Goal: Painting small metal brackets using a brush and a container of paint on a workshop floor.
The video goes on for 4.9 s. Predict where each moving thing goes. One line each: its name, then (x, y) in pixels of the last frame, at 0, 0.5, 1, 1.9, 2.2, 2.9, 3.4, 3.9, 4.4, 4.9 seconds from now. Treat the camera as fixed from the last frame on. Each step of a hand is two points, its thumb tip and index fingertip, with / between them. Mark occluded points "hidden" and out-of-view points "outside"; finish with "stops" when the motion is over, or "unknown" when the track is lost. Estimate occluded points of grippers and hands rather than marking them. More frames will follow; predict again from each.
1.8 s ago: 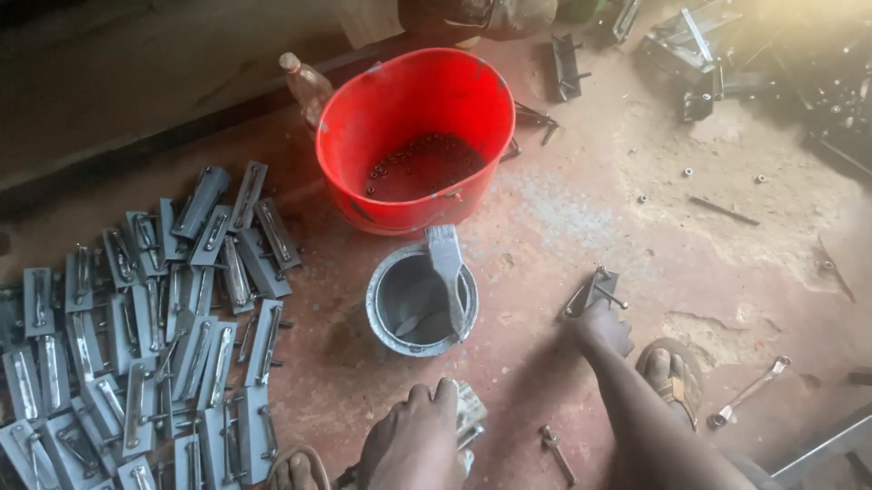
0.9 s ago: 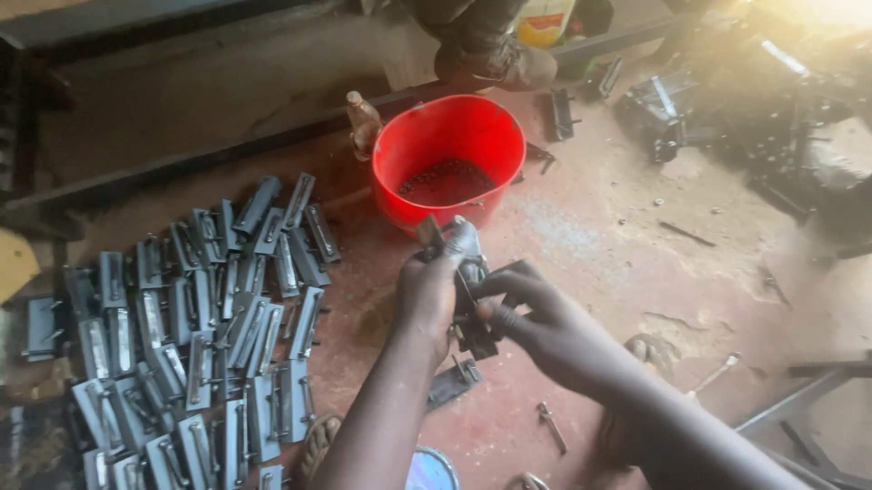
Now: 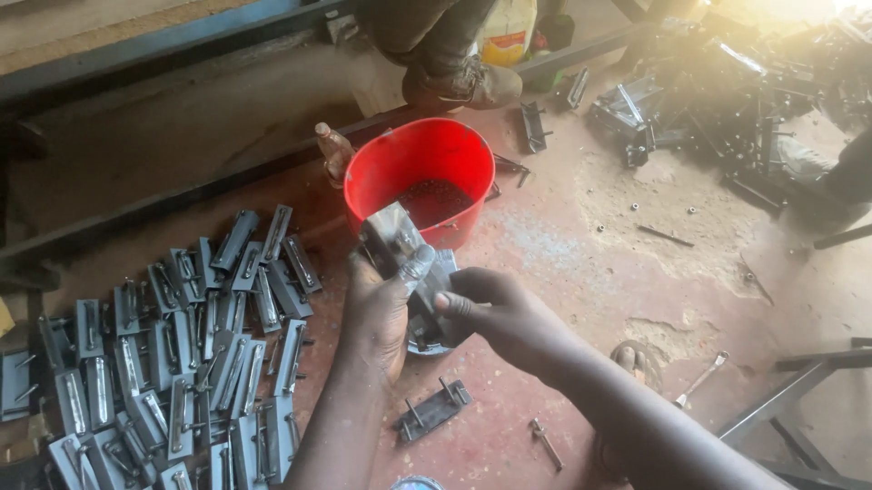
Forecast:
metal angle bracket with holes: (409, 272) (401, 289) (404, 292) (396, 294) (392, 289) (395, 288) (401, 289) (401, 291) (400, 287) (390, 285)
narrow square U-bolt: (411, 292) (416, 287) (408, 269) (406, 273) (403, 274) (408, 270) (411, 271) (411, 272) (408, 267) (398, 268)
wide square U-bolt: (397, 252) (389, 234) (382, 216) (368, 221) (367, 219) (370, 216) (379, 215) (377, 215) (375, 210) (362, 213)
left hand: (447, 250)/(398, 231) (399, 240)/(402, 261) (348, 234)/(403, 235) (342, 229)/(369, 242) (339, 229)/(367, 237) (343, 231)/(364, 232) (349, 229)/(358, 229) (352, 227)/(376, 224) (342, 227)/(380, 223) (329, 230)/(376, 229)
right hand: (420, 292)/(428, 295) (425, 310)/(431, 297) (443, 302)/(443, 298) (475, 293)/(425, 265) (476, 282)/(437, 265) (442, 295)/(437, 288) (447, 284)/(447, 299) (449, 266)/(440, 305) (441, 284)/(443, 296) (446, 293)/(441, 283)

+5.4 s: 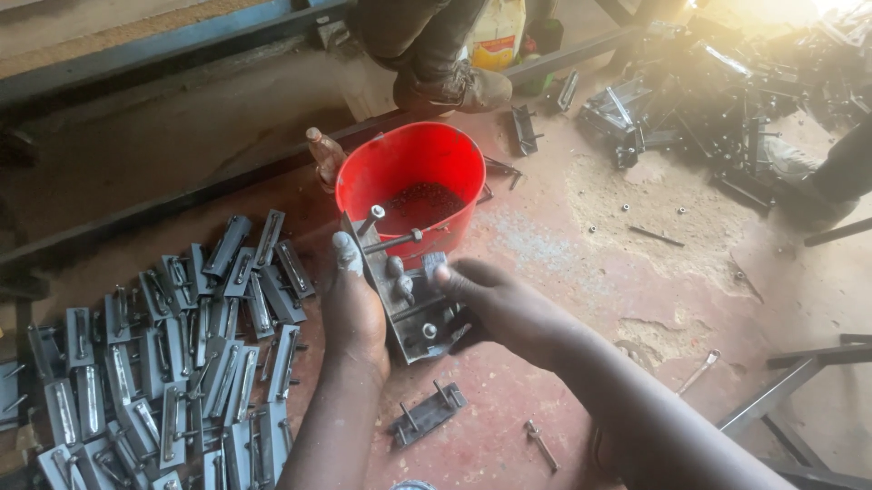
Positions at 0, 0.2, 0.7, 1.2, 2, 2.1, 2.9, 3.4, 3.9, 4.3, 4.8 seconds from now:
metal angle bracket with holes: (395, 293) (392, 290) (394, 293) (370, 299) (362, 304) (364, 304) (364, 305) (371, 301) stops
narrow square U-bolt: (405, 274) (402, 271) (402, 278) (381, 281) (375, 285) (378, 282) (376, 285) (382, 283) stops
wide square U-bolt: (371, 218) (366, 217) (369, 222) (345, 235) (339, 242) (338, 242) (334, 243) (348, 241) stops
left hand: (337, 223)/(361, 230) (339, 229)/(370, 227) (346, 233)/(362, 232) (326, 249)/(351, 256) (333, 250)/(370, 261) (336, 251)/(371, 262) (328, 255)/(356, 267) (339, 258)/(366, 259) (349, 264)/(358, 269) (326, 258)/(361, 260) (321, 256)/(364, 262)
right hand: (434, 269)/(426, 291) (429, 292)/(429, 293) (438, 284)/(437, 310) (412, 297)/(424, 290) (423, 309)/(426, 291) (417, 312)/(421, 294) (438, 324)/(417, 295) (409, 320)/(394, 301) (401, 318)/(389, 305) (423, 335)/(405, 325) (394, 317)/(407, 340)

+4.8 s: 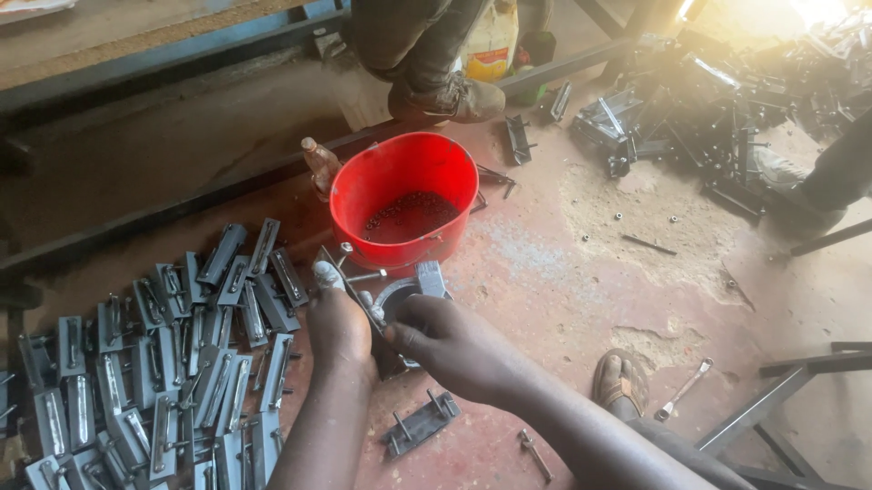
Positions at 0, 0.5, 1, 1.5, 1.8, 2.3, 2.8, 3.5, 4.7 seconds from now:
metal angle bracket with holes: (362, 310) (360, 310) (362, 310) (391, 311) (394, 311) (401, 310) (401, 311) (400, 312) (418, 289)
narrow square U-bolt: (373, 289) (370, 291) (378, 294) (415, 303) (417, 304) (428, 302) (427, 304) (426, 304) (438, 287)
wide square U-bolt: (343, 255) (338, 253) (345, 246) (394, 242) (399, 241) (410, 237) (415, 238) (412, 239) (441, 255)
left hand: (314, 265)/(356, 271) (308, 264)/(350, 273) (335, 255)/(367, 264) (370, 242)/(406, 273) (386, 240)/(411, 269) (378, 238)/(412, 257) (394, 241)/(429, 256) (390, 237)/(423, 266) (412, 258)/(414, 264)
right hand: (385, 327)/(398, 350) (416, 351)/(397, 346) (410, 293)/(401, 298) (456, 300)/(435, 265) (453, 289)/(436, 267) (454, 271)/(453, 258) (458, 260)/(453, 265) (482, 243)/(475, 268) (467, 256)/(454, 244)

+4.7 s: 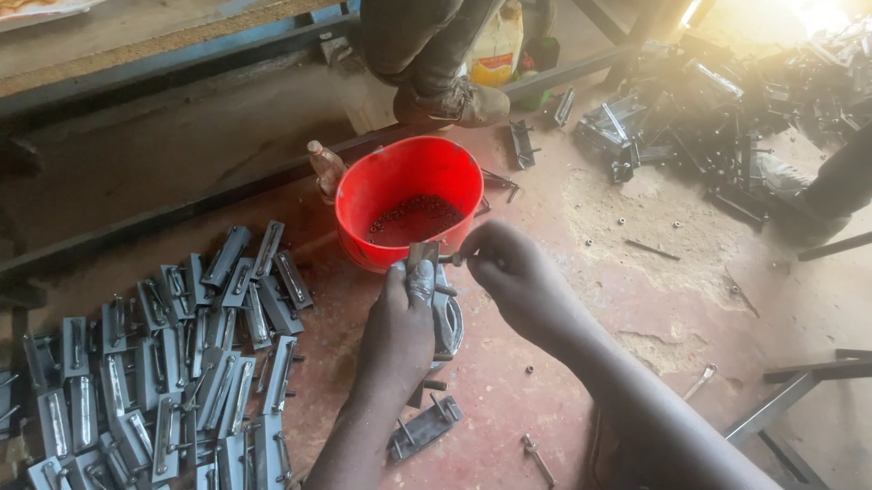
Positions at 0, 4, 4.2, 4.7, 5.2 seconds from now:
metal angle bracket with holes: (424, 293) (518, 393) (523, 367) (474, 309) (293, 334)
paint brush: (444, 302) (444, 302) (444, 302) (440, 294) (435, 286)
narrow square U-bolt: (444, 290) (520, 424) stops
wide square U-bolt: (447, 259) hidden (549, 385) stops
dark metal plate with bolts: hidden (471, 441) (469, 446) (465, 459) (465, 459)
left hand: (418, 261)/(420, 268) (457, 442)/(465, 448) (504, 408)/(478, 394) (418, 307)/(427, 288) (277, 326)/(295, 322)
right hand: (472, 260)/(460, 247) (539, 378)/(492, 396) (547, 356)/(555, 371) (518, 286)/(512, 322) (448, 316)/(452, 313)

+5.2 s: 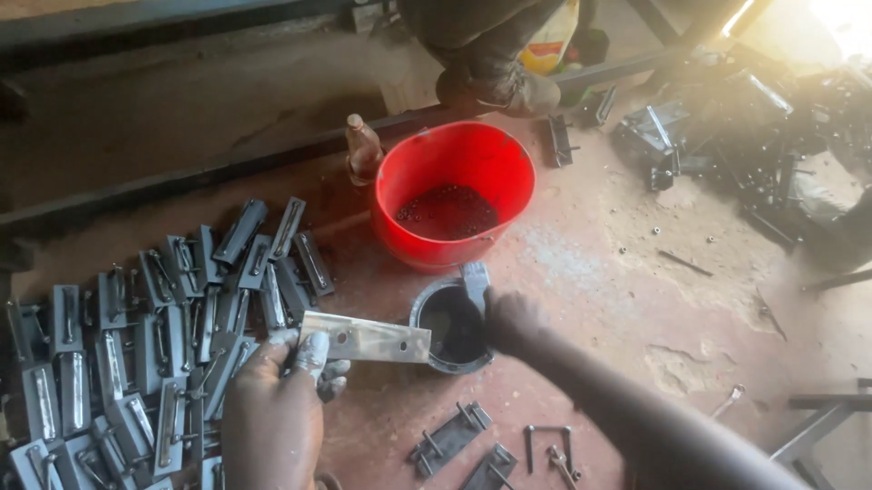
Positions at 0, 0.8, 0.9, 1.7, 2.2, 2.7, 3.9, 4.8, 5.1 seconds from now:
metal angle bracket with holes: (365, 339) (361, 320) (368, 308) (426, 299) (457, 305) (474, 302) (452, 280) (429, 289) (416, 286)
paint brush: (477, 286) (446, 313) (438, 331) (510, 299) (524, 263) (506, 259) (496, 254) (492, 253) (525, 260)
left hand: (350, 329)/(365, 325) (313, 319)/(327, 313) (323, 308)/(331, 303) (383, 307)/(392, 298) (409, 327)/(418, 311) (434, 311)/(443, 302) (418, 303)/(418, 290) (392, 299)/(386, 286) (366, 300)/(368, 291)
right hand: (486, 318)/(489, 315) (458, 317)/(444, 303) (444, 331)/(443, 327) (536, 286)/(532, 290) (562, 267)/(557, 263) (548, 246)/(543, 251) (533, 243)/(533, 241) (532, 235)/(526, 239) (554, 241)/(551, 242)

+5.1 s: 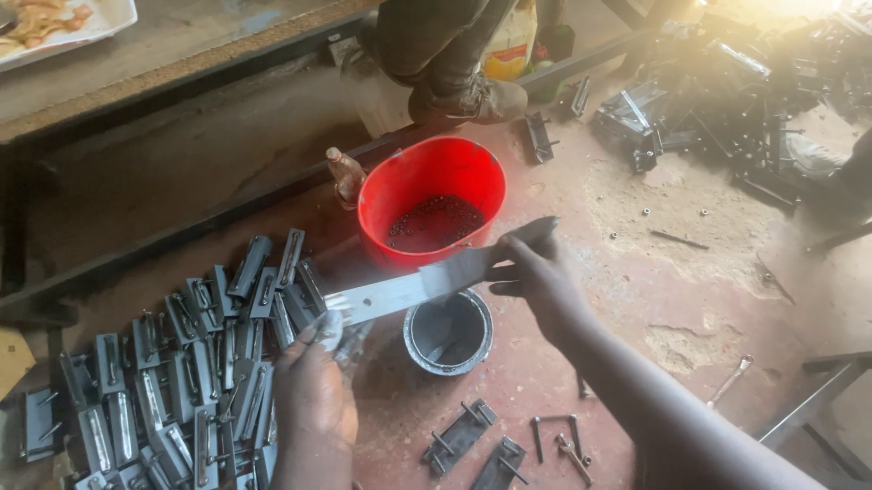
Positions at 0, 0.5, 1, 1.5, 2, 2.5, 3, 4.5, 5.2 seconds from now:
metal angle bracket with holes: (381, 298) (397, 304) (385, 295) (374, 292) (384, 292) (422, 298) (486, 337) (390, 335) (413, 314)
paint brush: (480, 261) (437, 265) (482, 240) (484, 245) (499, 239) (534, 252) (473, 270) (499, 251) (472, 264)
left hand: (336, 317)/(338, 308) (354, 318)/(355, 307) (339, 324)/(339, 314) (326, 317)/(330, 309) (337, 329)/(339, 313) (373, 319)/(373, 300) (441, 346)/(447, 339) (350, 335)/(349, 329) (356, 327)/(360, 318)
right hand: (501, 241)/(501, 242) (473, 236)/(468, 235) (506, 232)/(509, 231) (510, 228)/(506, 228) (522, 218)/(518, 219) (552, 232)/(553, 229) (489, 246)/(468, 237) (515, 228)/(513, 234) (485, 245)/(479, 243)

